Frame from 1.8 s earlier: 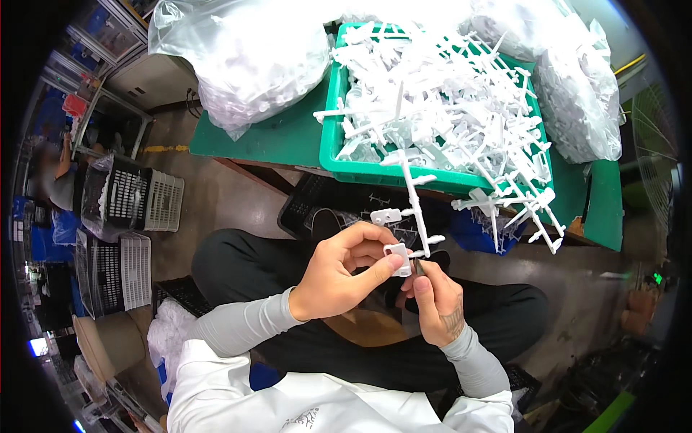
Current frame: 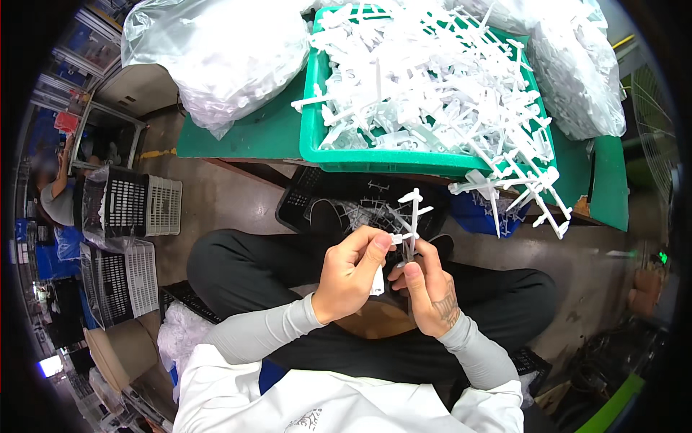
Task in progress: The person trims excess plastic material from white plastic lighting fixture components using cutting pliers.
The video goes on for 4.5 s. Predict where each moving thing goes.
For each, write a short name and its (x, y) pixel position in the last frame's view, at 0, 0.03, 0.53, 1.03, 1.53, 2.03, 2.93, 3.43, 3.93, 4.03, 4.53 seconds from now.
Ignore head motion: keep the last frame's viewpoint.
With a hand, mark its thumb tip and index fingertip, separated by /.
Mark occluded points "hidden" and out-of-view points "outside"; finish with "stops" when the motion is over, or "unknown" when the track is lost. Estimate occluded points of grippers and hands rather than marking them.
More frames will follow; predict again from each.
yellow-handled cutting pliers: (410, 263) (410, 263) (411, 260) (406, 265) (392, 256) (380, 258) (469, 260) (459, 248) (417, 278) (415, 269) (405, 269)
white plastic sprue with parts: hidden hidden hidden hidden hidden hidden (435, 238) (422, 224) (406, 207) (398, 202) (402, 198)
left hand: (383, 237)/(389, 246) (383, 238)/(390, 246) (391, 244)/(392, 250) (161, 19)/(172, 14) outside (360, 17)/(352, 15) (407, 286)/(427, 281) (388, 257)/(385, 214) (376, 265)/(371, 246) (378, 252)/(372, 235) (383, 253)/(380, 236)
right hand: (407, 266)/(411, 236) (407, 266)/(410, 238) (407, 262)/(408, 249) (396, 261)/(420, 222) (391, 263)/(391, 250) (380, 268)/(376, 251) (430, 268)/(446, 238) (459, 253)/(442, 232) (412, 285)/(403, 269) (410, 278)/(401, 264) (403, 276)/(396, 267)

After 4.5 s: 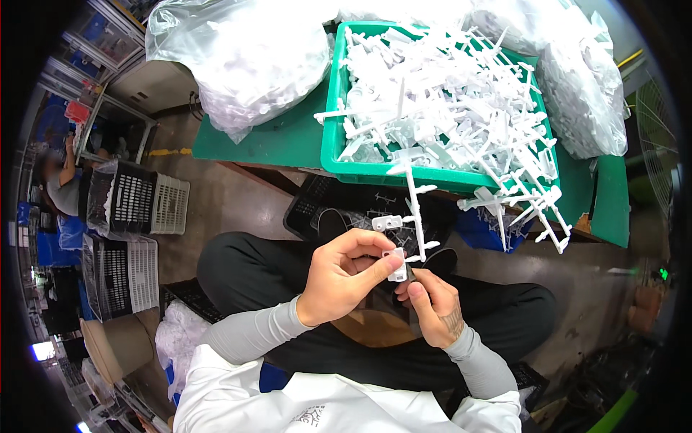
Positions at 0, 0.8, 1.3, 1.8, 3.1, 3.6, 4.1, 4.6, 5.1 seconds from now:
yellow-handled cutting pliers: (412, 279) (396, 283) (414, 269) (414, 268) (398, 271) (393, 276) (397, 265) (429, 268) (423, 280)
white plastic sprue with parts: (414, 211) (402, 216) (415, 231) (416, 232) hidden hidden hidden hidden hidden
white plastic sprue with parts: hidden hidden hidden hidden hidden hidden (368, 31) (426, 203) (429, 218)
left hand: (393, 262)/(391, 246) (379, 230)/(382, 235) (391, 248)/(398, 253) (393, 247)/(400, 256) outside (411, 35)/(422, 22) (350, 13)/(353, 14) (396, 256)/(398, 234) (400, 259)/(403, 242)
right hand: (410, 285)/(403, 276) (399, 291)/(394, 288) (412, 278)/(419, 245) (412, 276)/(416, 253) (386, 275)/(411, 237) (388, 281)/(395, 274) (394, 273)/(394, 256) (422, 277)/(419, 259) (412, 284)/(415, 265)

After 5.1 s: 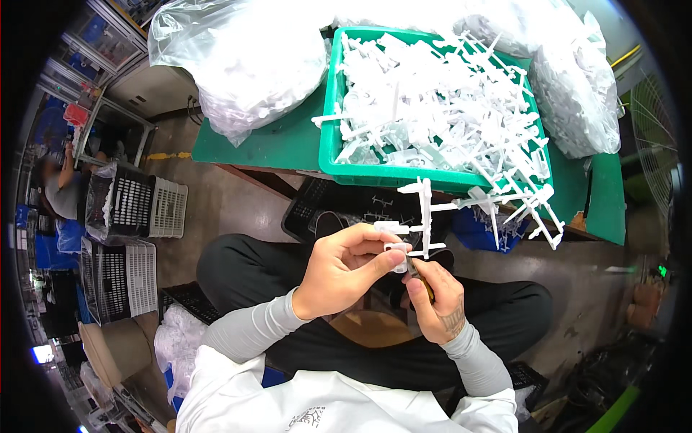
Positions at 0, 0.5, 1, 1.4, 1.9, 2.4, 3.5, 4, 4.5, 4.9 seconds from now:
yellow-handled cutting pliers: (419, 279) (416, 272) (406, 281) (405, 277) (406, 278) (404, 277) (422, 265) (421, 265) (419, 270) (408, 271)
white plastic sprue with parts: (424, 218) (425, 215) (420, 214) (410, 206) (412, 205) (409, 207) (427, 227) (427, 232) (427, 233) hidden
left hand: (395, 258)/(398, 242) (398, 254)/(399, 236) (391, 233)/(387, 229) (379, 223)/(380, 222) (382, 227)/(382, 226) (382, 228)/(382, 228) (399, 250)/(407, 241) (398, 252)/(408, 247) (399, 253)/(409, 251) (352, 210)/(355, 198)
right hand: (408, 283)/(411, 265) (411, 280)/(413, 266) (403, 290)/(396, 277) (402, 290)/(397, 272) (401, 289)/(397, 273) (401, 288)/(397, 277) (424, 274)/(420, 249) (423, 273)/(418, 253) (420, 274)/(415, 257) (410, 274)/(408, 275)

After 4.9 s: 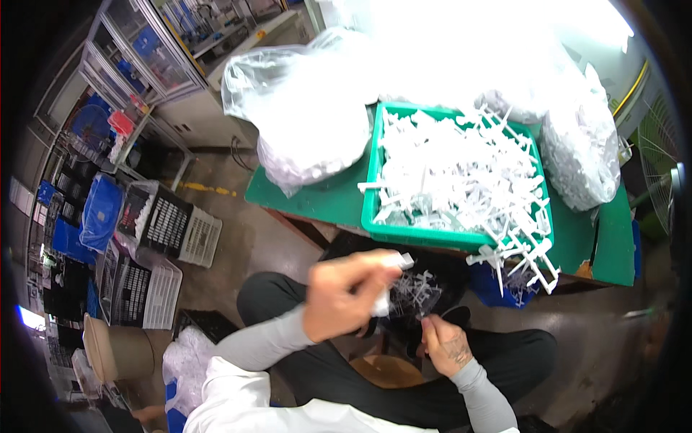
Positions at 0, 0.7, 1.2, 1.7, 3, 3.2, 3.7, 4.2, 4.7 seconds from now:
yellow-handled cutting pliers: (424, 319) (413, 334) outside outside (451, 293) (464, 296) (438, 286) (434, 291) (429, 290)
white plastic sprue with parts: hidden hidden hidden hidden (442, 236) (433, 255) (438, 224) (444, 229) (438, 228)
left hand: (383, 261)/(386, 252) (378, 43)/(370, 36) (408, 200)/(407, 183) (402, 164)/(407, 144) (410, 241)/(428, 223) (400, 290)/(414, 273) (417, 263)/(411, 242) (420, 268)/(420, 258) (407, 247)/(411, 242)
right hand: (425, 322)/(423, 323) (401, 336)/(397, 335) outside outside (455, 294)/(433, 287) (483, 291)/(451, 278) (437, 295)/(431, 281) (435, 297)/(429, 285) (427, 297)/(424, 287)

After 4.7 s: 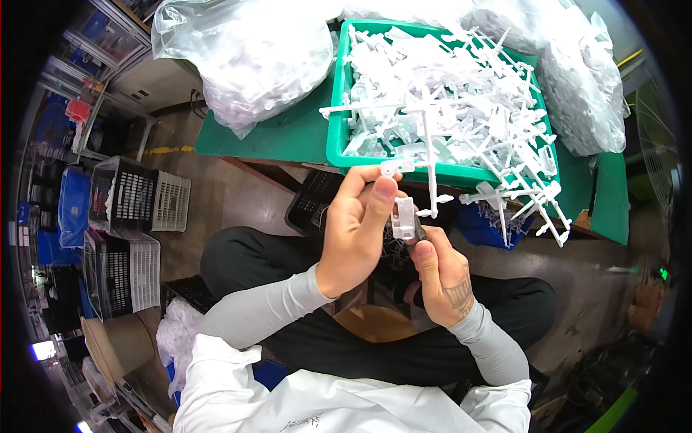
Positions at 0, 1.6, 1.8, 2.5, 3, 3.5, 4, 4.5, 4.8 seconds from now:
yellow-handled cutting pliers: (419, 235) (431, 244) (392, 274) (399, 276) (398, 268) (429, 234) (442, 240) (470, 268) (499, 222)
white plastic sprue with parts: (429, 160) (461, 231) (383, 256) hidden hidden hidden hidden hidden hidden
white plastic sprue with parts: (491, 196) (491, 196) (491, 196) (491, 196) (491, 196) (491, 196) (473, 208) (469, 201) (453, 211)
left hand: (391, 185)/(395, 178) (390, 206)/(397, 207) outside outside (411, 16)/(395, 15) (442, 178)/(433, 142) (440, 209)/(456, 189) (445, 203)/(456, 178) (428, 200)/(436, 184)
right hand: (418, 245)/(413, 232) (426, 262)/(424, 250) (393, 286)/(392, 259) (397, 288)/(401, 263) (396, 282)/(399, 261) (425, 246)/(432, 218) (434, 235)/(442, 216) (456, 250)/(467, 244) (465, 226)/(478, 219)

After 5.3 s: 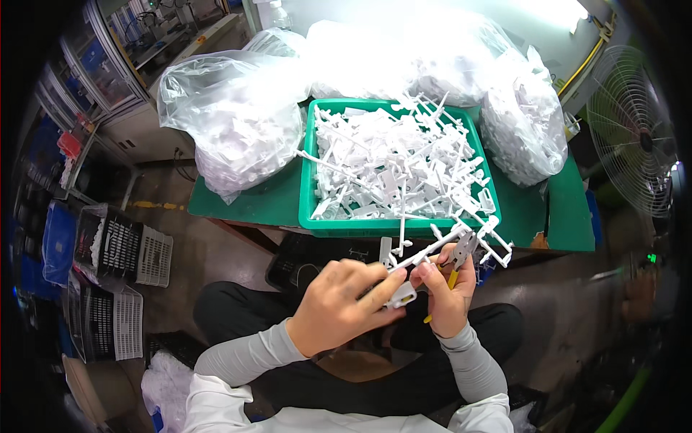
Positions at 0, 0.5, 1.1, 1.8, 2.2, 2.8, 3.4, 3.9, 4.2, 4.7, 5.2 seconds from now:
yellow-handled cutting pliers: (453, 268) (399, 282) (395, 285) (394, 291) (396, 283) (395, 284) (397, 281) (368, 308) (382, 308) stops
white plastic sprue with parts: (422, 258) (385, 222) (389, 226) (368, 234) (395, 245) (395, 248) (396, 246) (353, 296) hidden hidden hidden
white plastic sprue with parts: (400, 233) (400, 233) (400, 233) (400, 233) (400, 233) (400, 233) (400, 233) (400, 233) (400, 233) (400, 233) (431, 220)
left hand: (393, 305)/(403, 275) (369, 271)/(372, 248) (373, 274)/(375, 253) (345, 247)/(355, 251) (370, 270)/(379, 271) (374, 273)/(377, 272) (376, 272)/(378, 272) (189, 38)/(203, 43) (246, 25)/(242, 29) (391, 245)/(362, 237) (414, 246)/(415, 227)
right hand: (425, 269)/(439, 258) (401, 290)/(393, 280) (394, 290)/(394, 280) (387, 298)/(387, 285) (393, 291)/(400, 262) (392, 289)/(397, 270) (395, 288)/(397, 268) (366, 313)/(367, 301) (375, 314)/(384, 289) (371, 315)/(383, 307) (372, 314)/(379, 305)

